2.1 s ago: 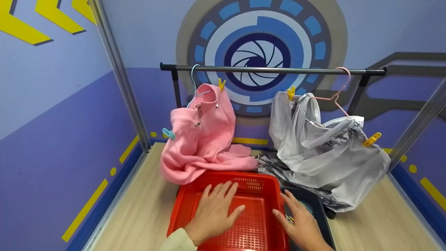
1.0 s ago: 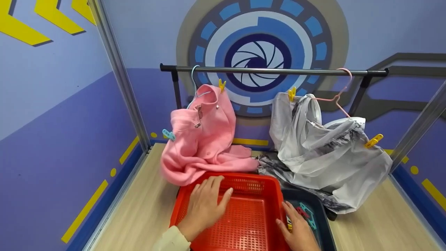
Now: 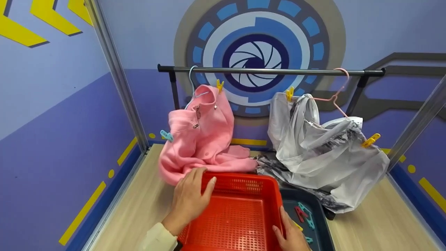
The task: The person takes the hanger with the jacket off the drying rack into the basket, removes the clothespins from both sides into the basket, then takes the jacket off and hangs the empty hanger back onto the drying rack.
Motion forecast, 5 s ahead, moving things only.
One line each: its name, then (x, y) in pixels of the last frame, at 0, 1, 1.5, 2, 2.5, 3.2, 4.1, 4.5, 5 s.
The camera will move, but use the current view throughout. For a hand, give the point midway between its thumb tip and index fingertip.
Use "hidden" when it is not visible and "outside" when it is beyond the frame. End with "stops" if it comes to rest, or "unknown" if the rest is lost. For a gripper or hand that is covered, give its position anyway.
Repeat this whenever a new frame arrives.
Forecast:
left hand: (214, 176) (197, 165) (186, 161) (175, 159) (170, 157) (167, 153) (172, 145) (172, 143) (177, 144)

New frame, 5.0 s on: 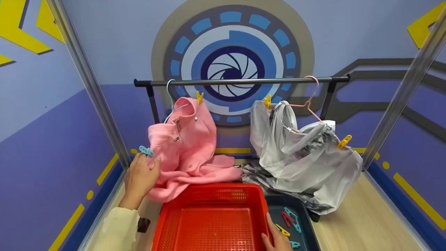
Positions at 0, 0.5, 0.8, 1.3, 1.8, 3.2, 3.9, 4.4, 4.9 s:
light blue hanger: (173, 108) (173, 108) (173, 108) (173, 109) (174, 109) (172, 104) (169, 101) (168, 100) (170, 106)
yellow clothespin: (199, 97) (199, 97) (199, 97) (200, 96) (200, 96) (198, 90) (194, 78) (194, 75) (197, 78)

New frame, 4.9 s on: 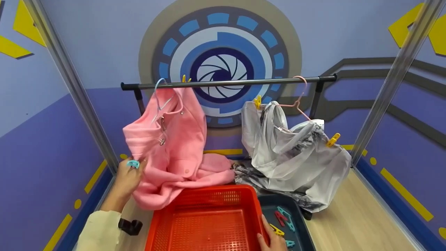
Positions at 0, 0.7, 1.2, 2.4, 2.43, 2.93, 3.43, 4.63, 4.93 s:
pink jacket: (174, 149) (176, 151) (179, 153) (184, 160) (185, 160) (187, 163) (189, 165) (193, 168) (194, 169)
light blue hanger: (159, 109) (168, 119) (175, 127) (189, 146) (189, 147) (193, 150) (196, 155) (201, 163) (203, 165)
yellow clothespin: (186, 80) (197, 90) (206, 95) (223, 114) (224, 114) (229, 119) (233, 123) (238, 130) (239, 132)
light blue clothespin: (133, 164) (136, 172) (137, 178) (142, 194) (143, 195) (147, 198) (151, 201) (154, 206) (155, 208)
left hand: (150, 163) (150, 169) (151, 173) (156, 182) (156, 183) (159, 187) (162, 187) unknown
right hand: (261, 226) (261, 227) (261, 226) (262, 226) (262, 226) (261, 226) (262, 226) (270, 221) (272, 219)

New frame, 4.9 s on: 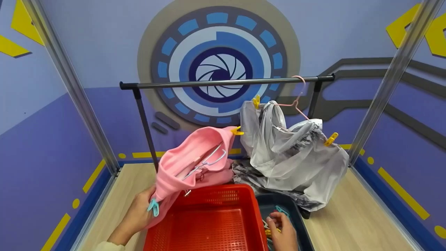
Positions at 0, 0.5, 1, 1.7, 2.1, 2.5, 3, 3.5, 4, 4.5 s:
pink jacket: (192, 168) (192, 170) (193, 170) (194, 171) (194, 171) (194, 173) (195, 173) (196, 175) stops
light blue hanger: (201, 165) (201, 167) (203, 170) (204, 174) (205, 177) (205, 180) (207, 181) (209, 186) (211, 189) (211, 191)
yellow clothespin: (238, 131) (238, 133) (239, 135) (241, 139) (242, 141) (243, 143) (243, 145) (246, 150) (247, 153) (248, 155)
light blue clothespin: (153, 207) (154, 209) (154, 210) (155, 213) (155, 214) (155, 216) (156, 217) (157, 219) stops
left hand: (169, 195) (167, 198) (166, 200) (167, 201) (167, 203) (167, 204) stops
right hand: (271, 218) (271, 215) (271, 213) (272, 209) (275, 207) (279, 205) (278, 202) (277, 198) (273, 194) (270, 189)

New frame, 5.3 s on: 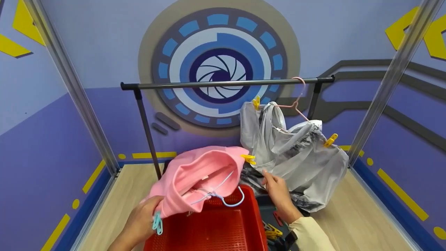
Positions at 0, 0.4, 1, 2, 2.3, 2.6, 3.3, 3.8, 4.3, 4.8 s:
yellow clothespin: (249, 159) (249, 160) (250, 162) (250, 166) (249, 165) (249, 164) (252, 165) (253, 169) (255, 174) (258, 180)
light blue clothespin: (157, 223) (158, 224) (158, 225) (158, 227) (158, 227) (158, 226) (158, 225) (160, 224) (163, 221) (165, 219)
right hand: (265, 179) (261, 175) (257, 169) (256, 172) (256, 172) (257, 173) (260, 174) (261, 177) (263, 182) (266, 186)

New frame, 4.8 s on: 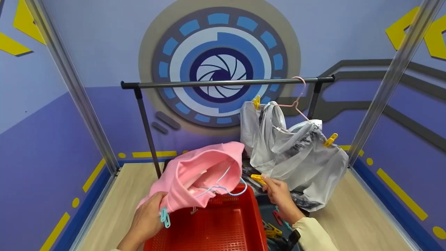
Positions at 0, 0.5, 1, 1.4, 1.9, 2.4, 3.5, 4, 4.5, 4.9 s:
light blue hanger: (215, 186) (215, 184) (215, 179) (215, 177) (215, 174) (215, 171) (217, 162) (219, 162) stops
yellow clothespin: (258, 179) (262, 186) (265, 193) (265, 201) (267, 210) stops
light blue clothespin: (165, 218) (167, 216) (168, 213) (168, 212) (169, 211) (171, 209) (177, 204) (180, 204) (183, 205) (184, 206)
left hand: (171, 204) (171, 202) (172, 200) (171, 199) (172, 199) (173, 197) (178, 194) (180, 194) stops
right hand: (265, 185) (269, 191) (270, 200) (270, 208) (272, 215) (273, 218) (265, 207) (250, 208) (232, 215) (220, 218)

